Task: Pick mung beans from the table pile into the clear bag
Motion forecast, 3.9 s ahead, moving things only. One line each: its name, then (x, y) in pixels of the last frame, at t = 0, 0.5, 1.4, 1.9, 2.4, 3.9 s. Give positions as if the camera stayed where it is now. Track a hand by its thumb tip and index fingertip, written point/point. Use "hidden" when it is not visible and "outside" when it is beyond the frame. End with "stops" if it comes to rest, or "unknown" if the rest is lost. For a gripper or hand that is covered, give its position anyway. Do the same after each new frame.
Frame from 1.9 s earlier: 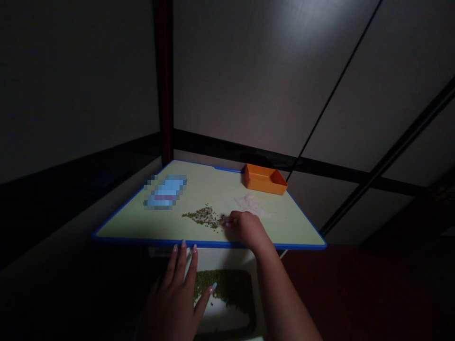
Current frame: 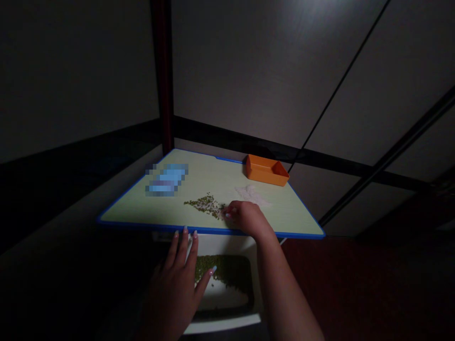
right hand: (230, 215)/(227, 213) (230, 216)/(227, 214) (229, 212)/(227, 211) (228, 212)/(227, 211) (229, 212)/(227, 211) (222, 211)/(220, 205)

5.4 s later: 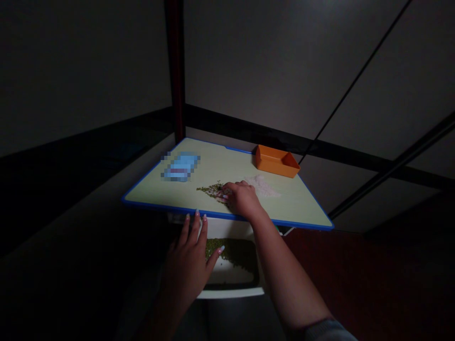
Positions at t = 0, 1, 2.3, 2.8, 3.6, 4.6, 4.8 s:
left hand: (217, 246)/(206, 219) (218, 246)/(207, 219) (219, 245)/(206, 218) (218, 242)/(205, 215) (215, 242)/(202, 215) stops

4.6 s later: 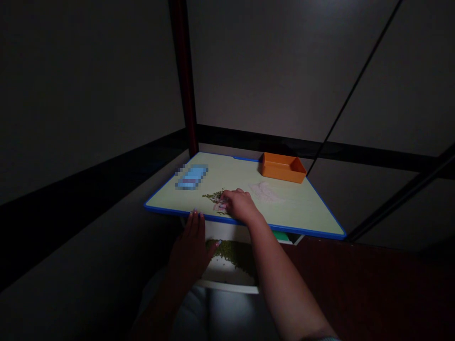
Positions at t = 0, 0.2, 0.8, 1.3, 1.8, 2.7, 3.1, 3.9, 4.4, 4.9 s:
small clear plastic piece: (220, 206) (221, 207) (221, 208) (222, 208) (223, 208) (223, 209) (223, 209) (224, 209) (226, 210) (230, 210)
right hand: (226, 204)/(222, 199) (226, 206)/(222, 201) (226, 208)/(223, 200) (225, 208)/(223, 202) (226, 209)/(223, 202) (226, 209)/(223, 202) (227, 209)/(224, 202) (228, 209)/(224, 203) (230, 211)/(226, 204) (234, 212)/(231, 205)

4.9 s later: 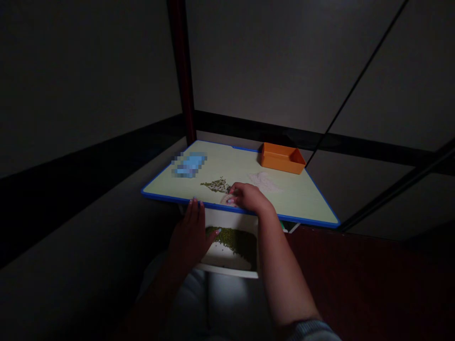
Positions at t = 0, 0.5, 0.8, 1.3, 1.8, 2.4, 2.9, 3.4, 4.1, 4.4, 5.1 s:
small clear plastic piece: (228, 199) (224, 198) (242, 187) (250, 186) (237, 189) (243, 190) (242, 190) (250, 187) (250, 194) (250, 196) (242, 199)
right hand: (233, 201)/(230, 194) (228, 199)/(225, 193) (243, 187)/(244, 182) (252, 186)/(255, 184) (239, 189)/(240, 184) (245, 192)/(246, 186) (244, 191)/(245, 186) (251, 191)/(253, 185) (253, 195)/(253, 192) (253, 199)/(253, 194) (245, 202)/(244, 198)

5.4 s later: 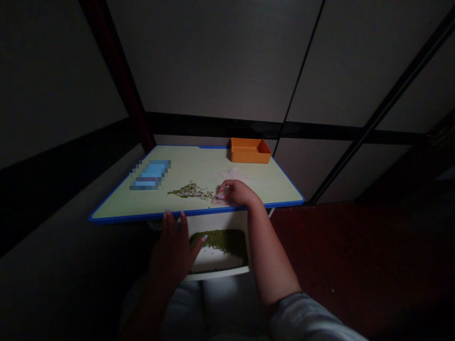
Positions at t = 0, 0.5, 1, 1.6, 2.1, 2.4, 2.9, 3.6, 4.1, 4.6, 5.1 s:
right hand: (220, 199)/(219, 195) (221, 198)/(216, 193) (222, 189)/(222, 185) (224, 191)/(223, 186) (225, 193)/(223, 190) (225, 192)/(224, 189) (224, 193)/(223, 191) (230, 198)/(227, 196) (226, 197)/(223, 195) (228, 194)/(229, 191) (226, 195)/(224, 193)

